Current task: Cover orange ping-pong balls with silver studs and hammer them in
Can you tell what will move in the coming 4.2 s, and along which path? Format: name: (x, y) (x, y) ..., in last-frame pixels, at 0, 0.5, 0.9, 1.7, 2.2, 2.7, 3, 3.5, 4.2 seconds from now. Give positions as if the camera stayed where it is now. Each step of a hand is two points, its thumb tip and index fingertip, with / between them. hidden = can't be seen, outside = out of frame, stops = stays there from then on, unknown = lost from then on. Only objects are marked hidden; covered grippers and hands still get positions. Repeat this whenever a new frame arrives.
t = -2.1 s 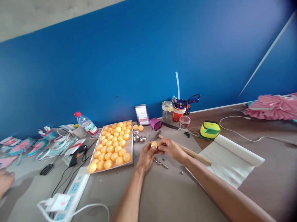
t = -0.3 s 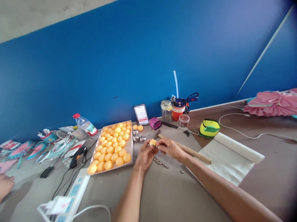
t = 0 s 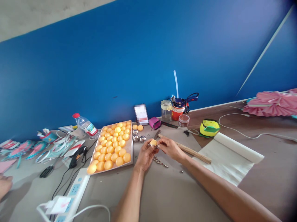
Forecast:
right hand: (159, 146)/(158, 147) (159, 146)/(157, 148) (159, 147)/(159, 147) (159, 151)/(157, 153) (159, 142)/(160, 144) (158, 145)/(156, 146) (158, 146)/(156, 147) (158, 146)/(159, 146) (158, 159)/(153, 161)

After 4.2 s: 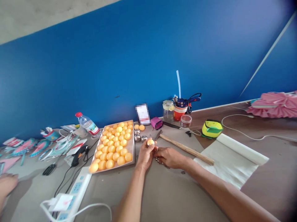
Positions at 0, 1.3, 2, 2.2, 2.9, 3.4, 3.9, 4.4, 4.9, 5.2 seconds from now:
orange ping-pong ball: (150, 143) (155, 143) (155, 144) (156, 144) (151, 141) (152, 141) (154, 142) (154, 143) (150, 140) (151, 140)
left hand: (154, 145)/(151, 139) (156, 146)/(154, 142) (158, 147)/(155, 142) (159, 148)/(155, 142) (152, 143)/(151, 138) (153, 143)/(152, 139) (155, 145)/(155, 139) (155, 146)/(156, 140) (150, 143)/(152, 139) (149, 142)/(151, 138)
right hand: (159, 159)/(155, 161) (160, 146)/(158, 147) (161, 147)/(161, 147) (161, 147)/(162, 147) (160, 156)/(158, 158) (162, 145)/(162, 145) (160, 146)/(159, 147) (160, 146)/(158, 146) (161, 152)/(158, 152) (161, 159)/(157, 162)

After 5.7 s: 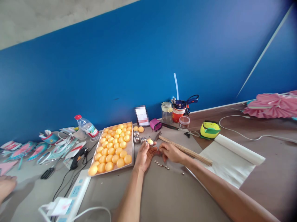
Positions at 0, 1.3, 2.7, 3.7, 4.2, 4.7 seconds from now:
orange ping-pong ball: (150, 142) (154, 144) (150, 143) (150, 143) (154, 145) (155, 146)
left hand: (149, 144)/(150, 140) (154, 147)/(154, 141) (150, 144)/(149, 138) (149, 144)/(149, 139) (153, 147)/(154, 140) unknown
right hand: (160, 150)/(160, 153) (159, 148)/(158, 148) (157, 161)/(155, 162) (161, 143)/(162, 145) (158, 147)/(157, 147) (159, 148)/(160, 149)

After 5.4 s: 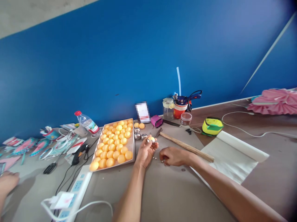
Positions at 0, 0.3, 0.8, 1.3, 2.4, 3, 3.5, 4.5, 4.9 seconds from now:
left hand: (152, 142)/(151, 136) (152, 142)/(151, 136) (156, 144)/(156, 138) (157, 145)/(157, 138) (151, 141)/(151, 137) (155, 143)/(154, 138) (157, 145)/(156, 139) (150, 141)/(150, 136) (151, 141)/(152, 137)
right hand: (167, 164)/(163, 163) (163, 156)/(162, 157) (160, 143)/(161, 146) (160, 144)/(162, 144) (162, 142)/(164, 144) (160, 144)/(160, 145) (161, 144)/(161, 145) (158, 157)/(157, 159) (160, 141)/(161, 143)

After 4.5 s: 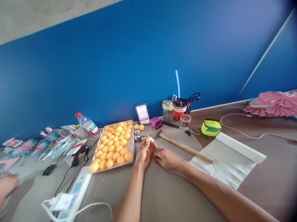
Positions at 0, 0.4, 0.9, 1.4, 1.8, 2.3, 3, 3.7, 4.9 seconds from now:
orange ping-pong ball: (149, 140) (151, 141) (155, 143) (155, 143) (148, 139) (150, 140) (154, 142) (156, 144) (151, 141)
silver stud: (156, 159) (156, 159) (156, 159) (156, 159) (155, 158) (161, 141) (158, 143) hidden hidden
left hand: (149, 142)/(150, 138) (151, 143)/(151, 138) (155, 145)/(156, 139) (154, 145)/(154, 139) (148, 142)/(148, 136) (150, 143)/(150, 137) (154, 145)/(154, 139) (156, 146)/(156, 140) (149, 142)/(150, 137)
right hand: (157, 158)/(156, 161) (160, 143)/(161, 144) (161, 144)/(159, 144) (160, 145)/(161, 145) (159, 159)/(156, 162) (162, 143)/(162, 143) (160, 146)/(159, 146) (161, 146)/(162, 145) (163, 164)/(160, 168)

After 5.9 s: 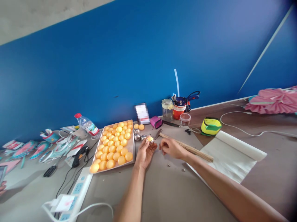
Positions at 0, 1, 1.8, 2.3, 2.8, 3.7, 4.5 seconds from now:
orange ping-pong ball: (150, 139) (154, 141) (156, 142) (155, 142) (157, 144) (152, 141) (149, 139)
silver stud: (160, 147) (159, 140) (160, 142) hidden hidden hidden hidden
left hand: (149, 141)/(149, 136) (151, 142)/(153, 138) (153, 144)/(156, 141) (154, 144)/(156, 141) (156, 144)/(158, 143) (150, 142)/(152, 140) (146, 141)/(149, 139)
right hand: (164, 149)/(162, 149) (163, 140)/(161, 140) (159, 144)/(160, 145) (160, 145)/(161, 145) (159, 143)/(162, 143) (164, 140)/(166, 140) (172, 171)/(169, 170)

